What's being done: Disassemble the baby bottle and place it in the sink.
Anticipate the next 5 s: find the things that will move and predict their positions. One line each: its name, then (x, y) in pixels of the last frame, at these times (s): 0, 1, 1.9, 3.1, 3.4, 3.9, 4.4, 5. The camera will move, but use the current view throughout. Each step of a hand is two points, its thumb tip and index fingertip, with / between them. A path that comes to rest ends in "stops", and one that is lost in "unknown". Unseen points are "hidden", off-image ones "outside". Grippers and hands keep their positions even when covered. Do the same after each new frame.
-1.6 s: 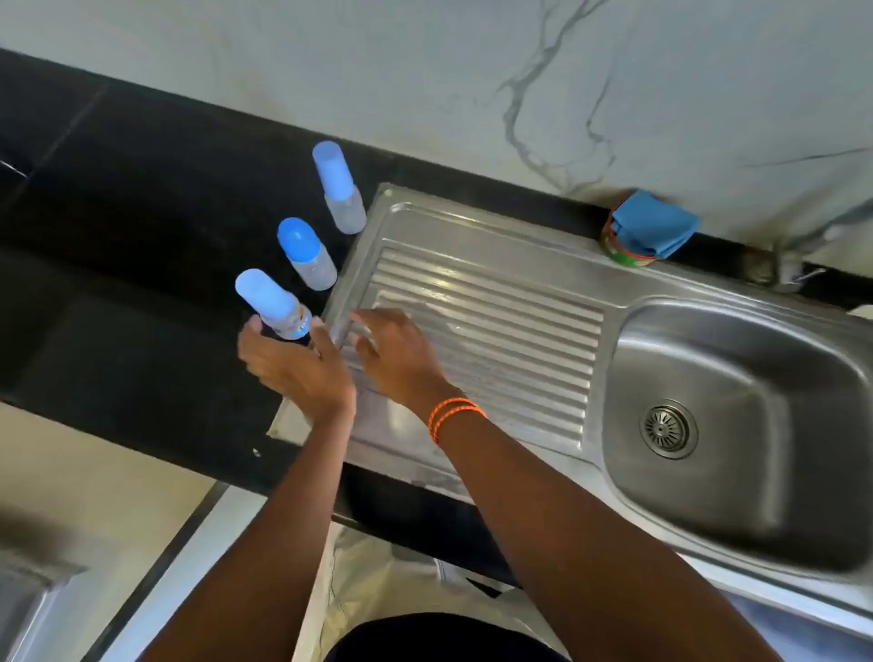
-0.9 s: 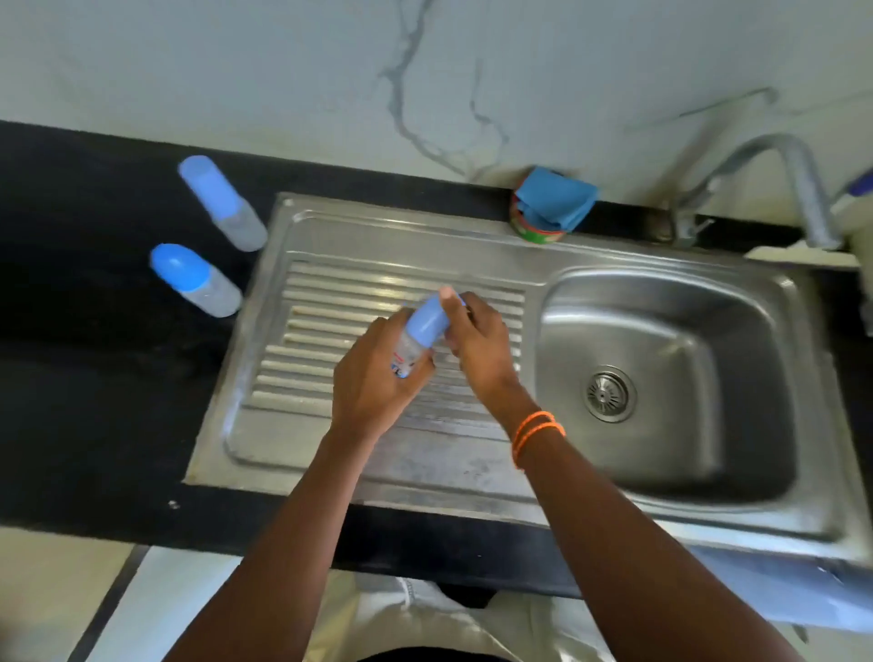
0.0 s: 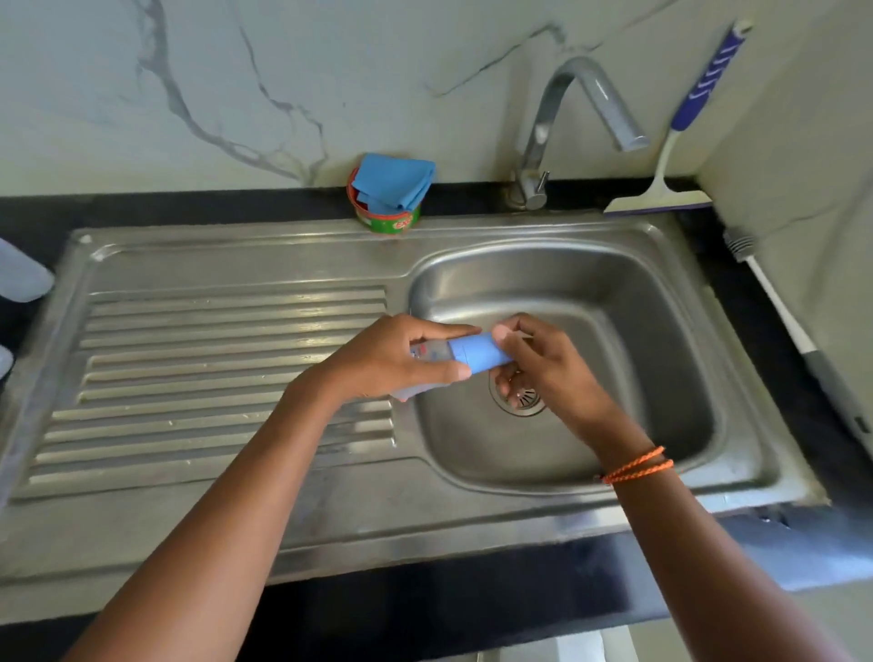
clear baby bottle with cartoon print: (423, 369) (435, 487) (485, 459) (464, 436) (479, 430) (474, 418) (497, 444) (492, 485)
tall light blue bottle cap: (486, 351) (499, 357) (500, 432) (502, 449) (502, 449) (502, 449) (502, 449) (535, 420)
light blue screw ring: (460, 355) (465, 369) (495, 371) (486, 363) (503, 357) (503, 357) (506, 442) (506, 442)
clear bottle nipple: hidden hidden (516, 365) (509, 343) (526, 341) (525, 343) hidden hidden
left hand: (466, 367)/(479, 329) (469, 369)/(478, 355) (496, 391)/(507, 346) (466, 295)/(459, 349) (484, 306)/(472, 333) (468, 295)/(462, 333) (495, 324)/(478, 344) (493, 440)/(476, 404)
right hand: (498, 332)/(494, 345) (494, 363)/(489, 345) (519, 453)/(499, 407) (487, 359)/(488, 322) (498, 343)/(499, 333) (491, 367)/(493, 316) (537, 354)/(537, 367) (511, 416)/(509, 391)

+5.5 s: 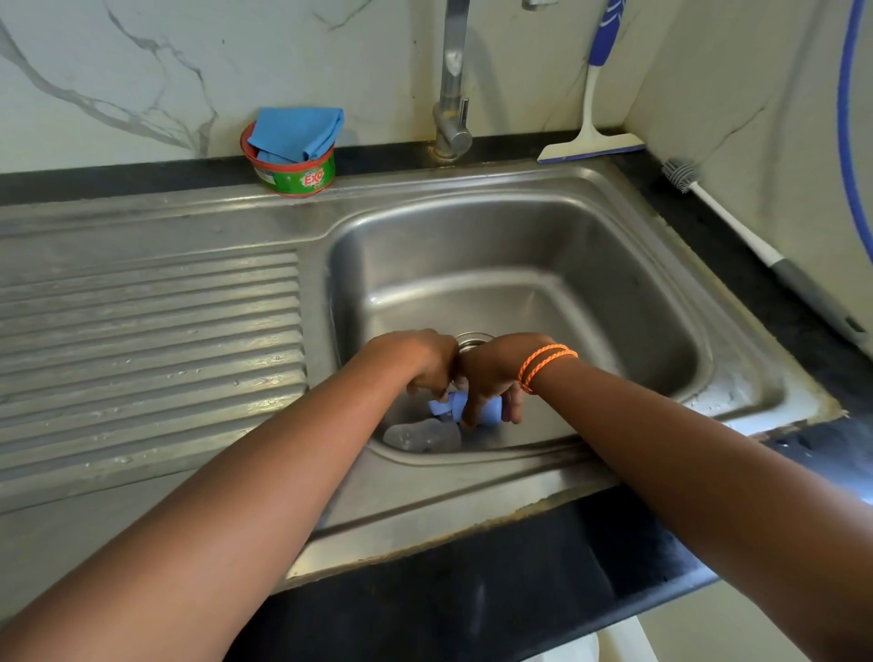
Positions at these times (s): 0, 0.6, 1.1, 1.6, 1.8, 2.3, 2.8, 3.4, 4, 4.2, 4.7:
tall light blue bottle cap: (479, 408) (486, 426) (476, 430) stops
light blue screw ring: (442, 404) (430, 347) (421, 296) (428, 269) (436, 267) (441, 260) (442, 265) (441, 261) (439, 262) (449, 253) (470, 252)
left hand: (445, 396)/(451, 387) (433, 351)/(418, 347) (432, 297)/(421, 304) (432, 264)/(438, 265) (443, 268)/(409, 241) (434, 261)/(440, 255) (435, 267)/(446, 262) (427, 253)/(439, 230) (425, 269)/(437, 241) (435, 256)/(437, 240) (417, 271)/(423, 250)
right hand: (470, 427)/(462, 388) (467, 444)/(494, 404) (462, 327)/(475, 309) (442, 272)/(440, 272) (453, 267)/(445, 270) (460, 264)/(437, 265) (456, 265)/(434, 274) (470, 253)/(449, 256) (458, 258)/(463, 254) (471, 244)/(468, 252) (466, 262)/(471, 236)

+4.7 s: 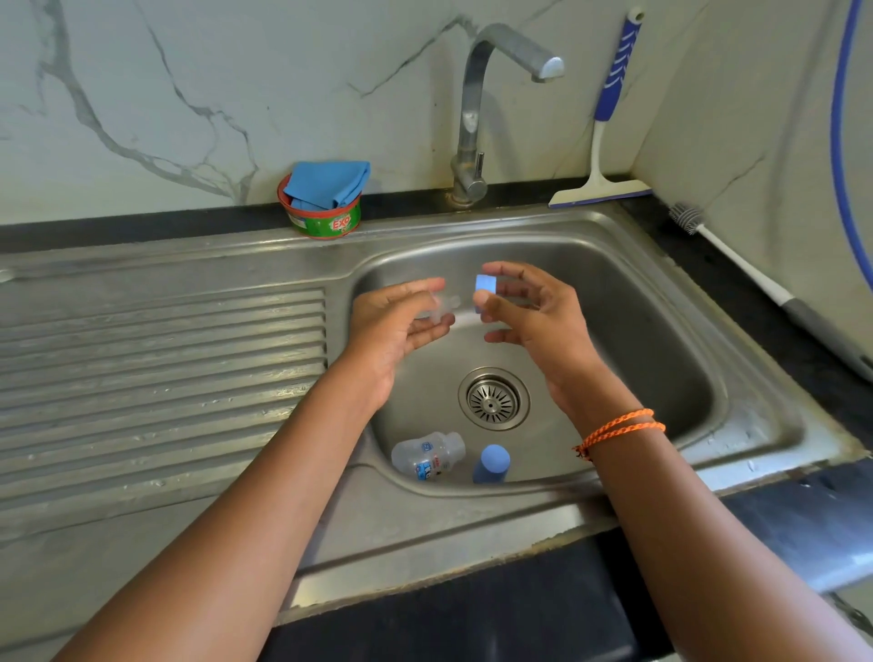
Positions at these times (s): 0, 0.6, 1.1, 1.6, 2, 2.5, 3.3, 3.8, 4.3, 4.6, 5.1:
light blue screw ring: (486, 291) (475, 440) stops
clear bottle nipple: (442, 306) (440, 420) (448, 433) stops
plain clear baby bottle: hidden hidden hidden hidden outside outside (48, 295) (352, 304) (392, 318) (367, 326) (393, 303)
bright blue domed cap: hidden hidden hidden hidden outside outside (145, 241) (413, 280) (442, 305) (436, 282) (452, 294)
left hand: (436, 308)/(442, 289) (439, 404)/(451, 400) (442, 405)/(457, 392) (440, 341)/(451, 330) (173, 260)/(206, 257) outside (162, 277)/(117, 244) (421, 308)/(399, 255) (452, 341)/(423, 290) (439, 310)/(432, 268) (452, 321)/(423, 282)
right hand: (482, 300)/(487, 276) (489, 406)/(475, 402) (493, 407)/(477, 410) (454, 342)/(446, 351) (264, 270)/(243, 269) outside (128, 220)/(133, 242) (414, 288)/(401, 267) (431, 271)/(441, 297) (433, 301)/(424, 267) (441, 285)/(437, 295)

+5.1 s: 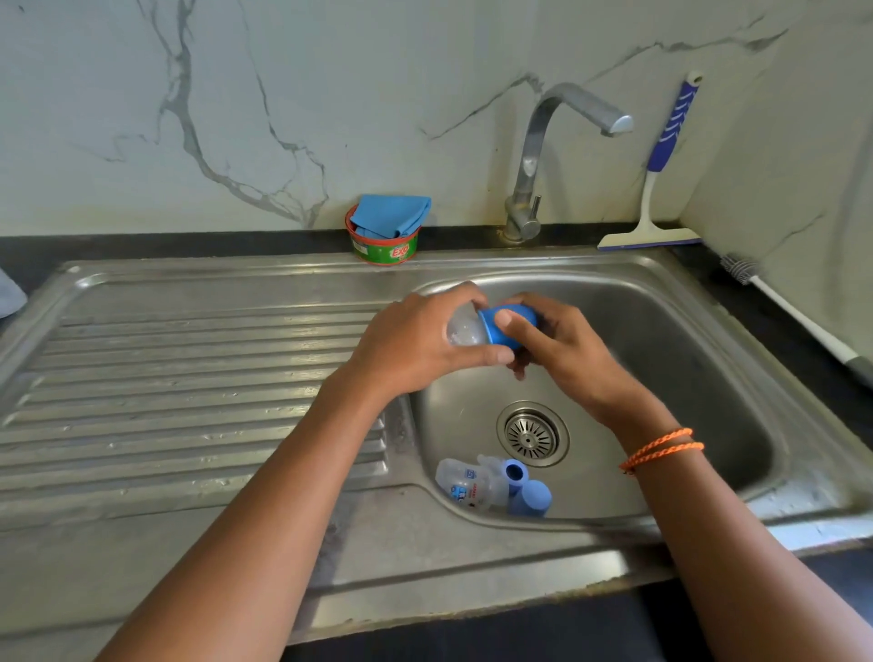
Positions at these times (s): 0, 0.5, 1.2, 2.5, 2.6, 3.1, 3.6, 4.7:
plain clear baby bottle: (462, 329) (450, 339) (477, 323) (509, 315) (508, 321) (490, 324) (488, 303) (493, 371)
bright blue domed cap: (510, 325) (514, 282) (510, 361) (518, 376) stops
bright blue screw ring: hidden (480, 289) (486, 307) (545, 314) (538, 293) (526, 310) (587, 298) (533, 314)
clear bottle nipple: hidden hidden (496, 290) hidden hidden (551, 308) (606, 302) (530, 295)
left hand: (512, 351)/(482, 311) (483, 282)/(491, 304) (498, 334)/(474, 282) (537, 309)/(512, 322) (510, 278)/(504, 327) (493, 279)/(491, 315) (487, 289)/(481, 302) (519, 312)/(526, 293)
right hand: (502, 315)/(494, 325) (507, 302)/(508, 268) (511, 379)/(507, 352) (549, 290)/(539, 322) (541, 298)/(528, 296) (530, 324)/(524, 307) (577, 282)/(576, 294) (521, 326)/(539, 300)

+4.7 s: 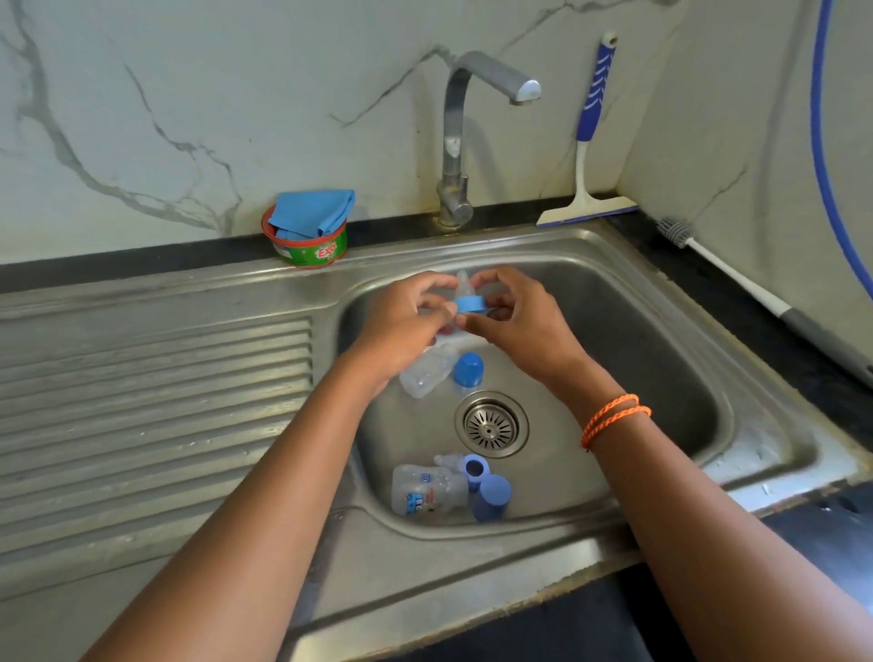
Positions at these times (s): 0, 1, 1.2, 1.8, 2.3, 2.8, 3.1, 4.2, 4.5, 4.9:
bright blue screw ring: (469, 304) (453, 295) (454, 298) (447, 308) (449, 306) (449, 302) (442, 303) (450, 288) (455, 288) (492, 267)
clear bottle nipple: (464, 284) (453, 297) (453, 298) (447, 310) (448, 306) (453, 303) (457, 302) (437, 310) (440, 312) (453, 304)
left hand: (454, 303)/(460, 283) (438, 293)/(442, 279) (437, 291)/(450, 280) (434, 300)/(445, 292) (435, 301)/(444, 294) (444, 303)/(448, 295) (433, 300)/(438, 297) (437, 301)/(442, 301) (441, 302)/(453, 301) (453, 303)/(454, 305)
right hand: (457, 319)/(475, 289) (460, 292)/(446, 294) (459, 294)/(442, 297) (455, 304)/(443, 315) (454, 304)/(441, 316) (452, 313)/(460, 307) (450, 309)/(482, 270) (448, 308)/(460, 282) (448, 308)/(464, 287) (481, 279)/(506, 244)

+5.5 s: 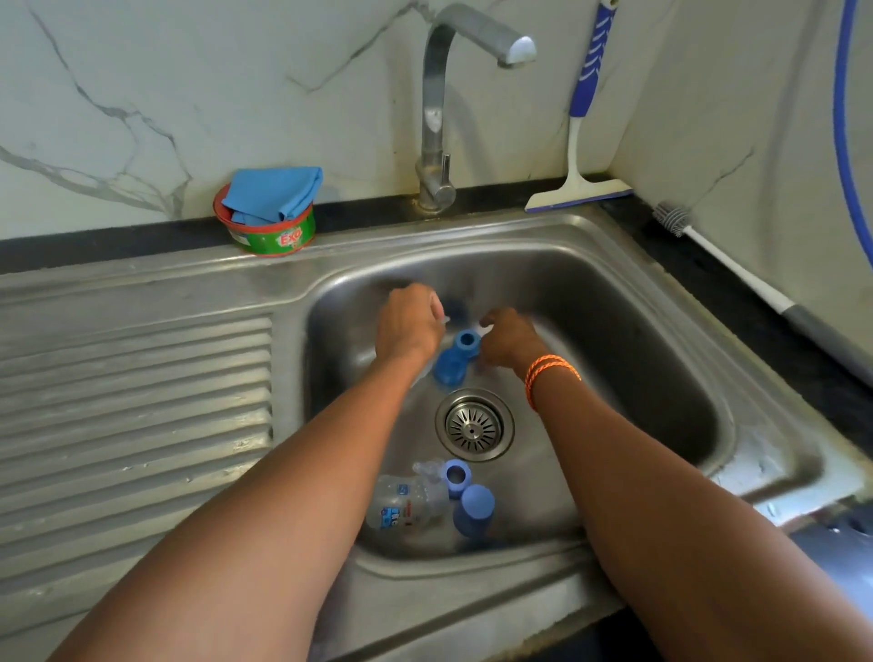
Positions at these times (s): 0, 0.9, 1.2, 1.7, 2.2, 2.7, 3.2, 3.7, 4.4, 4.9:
clear baby bottle with light blue collar: hidden hidden outside outside outside (135, 300) (361, 338) (337, 344) (332, 336) (378, 295)
tall light blue bottle cap: hidden hidden outside outside outside (172, 253) (421, 316) (403, 327) (419, 314) (483, 299)
left hand: (440, 323)/(441, 323) (316, 243)/(335, 239) (130, 275)/(161, 266) outside outside (168, 335)/(155, 260) (379, 368)/(374, 298) (377, 373)/(360, 300) (365, 341)/(350, 304) (407, 299)/(374, 268)
right hand: (484, 345)/(487, 322) (385, 255)/(367, 257) (179, 284)/(164, 295) outside outside (150, 240)/(201, 253) (413, 320)/(423, 300) (385, 295)/(400, 327) (402, 302)/(407, 303) (492, 289)/(498, 288)

